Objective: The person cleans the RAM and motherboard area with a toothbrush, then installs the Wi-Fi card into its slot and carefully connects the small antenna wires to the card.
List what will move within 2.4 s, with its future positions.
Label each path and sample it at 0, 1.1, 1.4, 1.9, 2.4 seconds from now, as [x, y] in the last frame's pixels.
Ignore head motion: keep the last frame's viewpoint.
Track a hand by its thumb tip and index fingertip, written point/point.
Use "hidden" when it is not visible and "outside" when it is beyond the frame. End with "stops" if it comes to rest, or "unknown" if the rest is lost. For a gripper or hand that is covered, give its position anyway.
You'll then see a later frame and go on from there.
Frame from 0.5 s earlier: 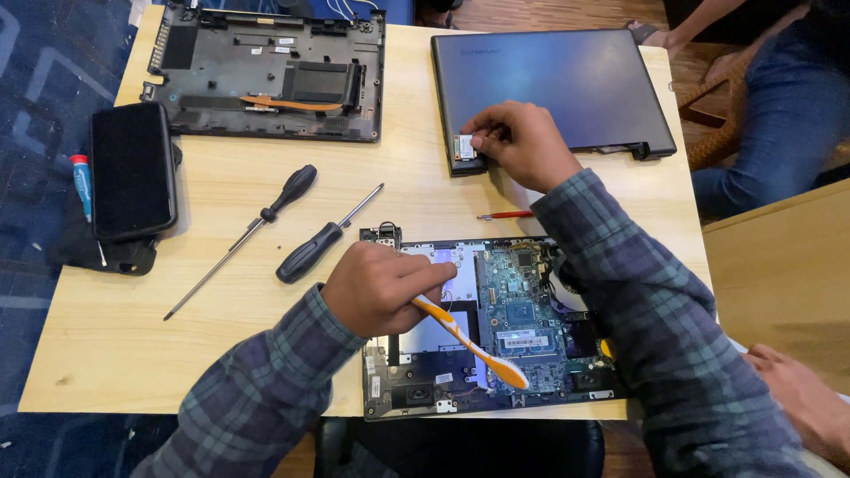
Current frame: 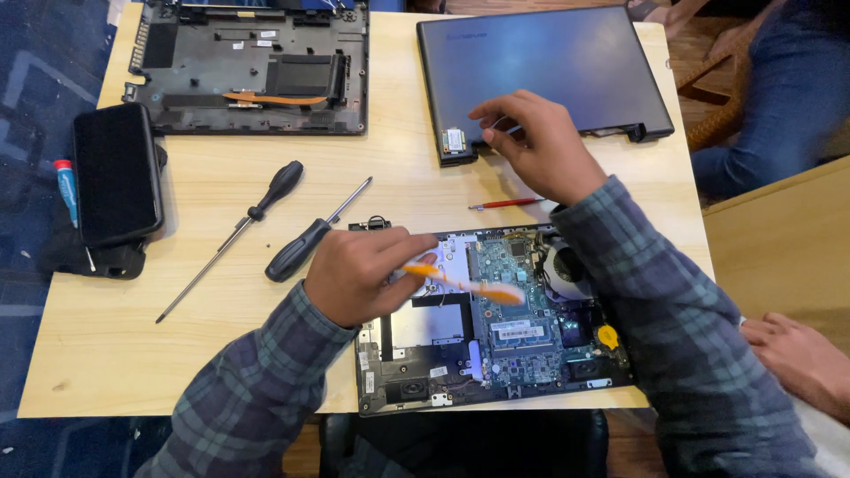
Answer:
orange and white toothbrush: [461, 284] [453, 256] [469, 252] [488, 282] [479, 262]
left hand: [431, 269]/[442, 245] [408, 257]/[410, 251] [421, 253]/[431, 247] [417, 270]/[457, 271] [429, 258]/[449, 257]
right hand: [488, 131]/[477, 113] [537, 216]/[524, 212] [528, 233]/[516, 220] [531, 241]/[523, 230] [527, 226]/[529, 223]

